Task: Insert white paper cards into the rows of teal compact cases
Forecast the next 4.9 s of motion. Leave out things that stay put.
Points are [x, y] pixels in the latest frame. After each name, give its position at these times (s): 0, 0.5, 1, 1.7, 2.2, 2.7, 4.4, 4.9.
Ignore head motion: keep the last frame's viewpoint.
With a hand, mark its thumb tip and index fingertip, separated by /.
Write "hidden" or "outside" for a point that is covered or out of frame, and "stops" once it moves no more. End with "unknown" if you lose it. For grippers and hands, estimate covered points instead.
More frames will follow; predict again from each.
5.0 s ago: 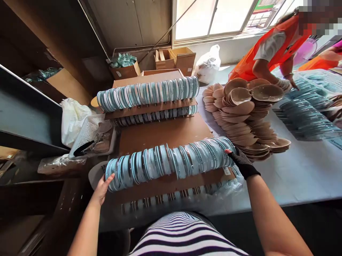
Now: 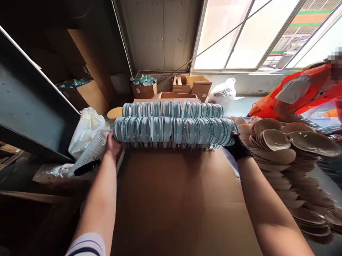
long row of teal oval cases: [175, 131] [174, 130] [177, 129] [177, 129] [178, 128] [173, 125] [172, 121] [172, 119]
left hand: [115, 128]/[120, 127] [117, 138]/[118, 131] unknown

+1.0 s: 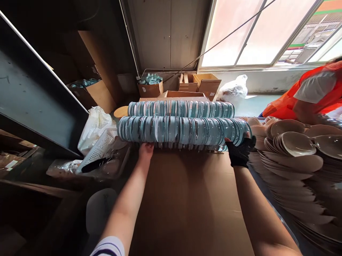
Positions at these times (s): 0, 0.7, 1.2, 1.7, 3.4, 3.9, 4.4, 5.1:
long row of teal oval cases: [184, 130] [184, 130] [185, 129] [179, 126] [178, 121] [178, 119] stops
right hand: [224, 138]/[246, 132] [221, 141]/[242, 133] [209, 142]/[226, 131] [198, 136]/[206, 124] [219, 132]/[226, 129] [217, 129]/[225, 132] [206, 128]/[224, 118] [167, 128]/[170, 114]

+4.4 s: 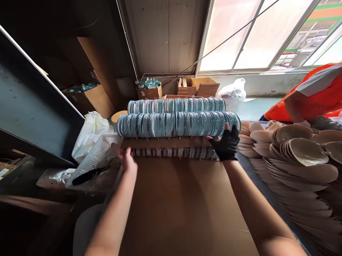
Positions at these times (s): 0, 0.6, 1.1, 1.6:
left hand: [132, 148]/[128, 144] [166, 144]/[167, 144] [154, 146]/[153, 148] [125, 135]/[127, 137]
right hand: [208, 135]/[226, 124] [166, 135]/[168, 120] [182, 126]/[191, 112] [221, 128]/[230, 131]

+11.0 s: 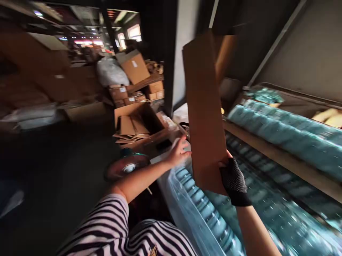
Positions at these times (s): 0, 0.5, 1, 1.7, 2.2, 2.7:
brown cardboard sheet: [206, 114] [139, 124] [133, 131] stops
row of teal cases with white bands: [206, 210] [206, 210] [206, 210] [206, 210] [187, 217] [182, 213]
clear plastic bag: [184, 213] [184, 213] [223, 193] [238, 233] [240, 240] [238, 236]
left hand: [190, 152]/[184, 135] [132, 127]/[129, 121] [158, 129]/[160, 123] [162, 188]/[165, 175] [163, 195]/[164, 194] [165, 191]/[165, 190]
right hand: [222, 163]/[224, 151] [163, 141]/[169, 137] [182, 192]/[187, 185] outside outside outside

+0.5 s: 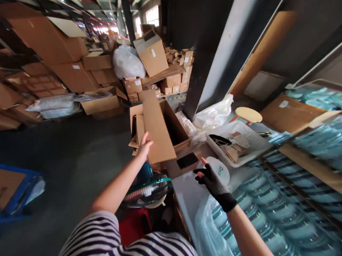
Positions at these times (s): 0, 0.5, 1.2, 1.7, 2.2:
brown cardboard sheet: [157, 128] [149, 135] stops
row of teal cases with white bands: [227, 231] [227, 231] [227, 231] [205, 240] [201, 235]
clear plastic bag: [256, 220] outside outside outside outside
left hand: [153, 141]/[149, 132] [186, 145]/[188, 137] [187, 222]/[191, 204] [188, 229]/[188, 228] [191, 226]/[191, 226]
right hand: [200, 171]/[202, 159] [222, 246]/[227, 232] outside outside outside

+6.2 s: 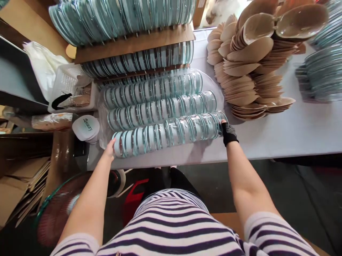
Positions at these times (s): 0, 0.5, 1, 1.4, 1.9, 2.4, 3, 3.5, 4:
row of teal cases with white bands: [168, 134] [178, 163] [174, 138] [172, 140] [165, 140] [163, 139] [166, 140] [166, 140] [169, 139]
left hand: [115, 139]/[120, 140] [123, 165]/[124, 164] [119, 142]/[118, 139] [120, 146]/[120, 140] [121, 138]/[124, 134] unknown
right hand: [223, 121]/[220, 126] [235, 151]/[235, 158] [225, 124]/[232, 120] [171, 133]/[172, 129] [123, 136]/[128, 136] [124, 151]/[127, 150] [134, 135]/[136, 131] [138, 154]/[139, 153] [146, 143]/[148, 139]

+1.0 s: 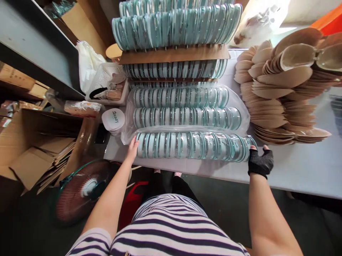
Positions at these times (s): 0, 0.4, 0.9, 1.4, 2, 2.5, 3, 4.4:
row of teal cases with white bands: [193, 146] [191, 148] [185, 146] [184, 145] [186, 147] [187, 147] stops
right hand: [250, 143]/[257, 141] [190, 141]/[191, 137] [144, 134]/[147, 135] [142, 148]/[144, 147] [154, 135]/[155, 132] [154, 154]/[155, 153] [165, 145]/[166, 142] [162, 139]/[166, 138]

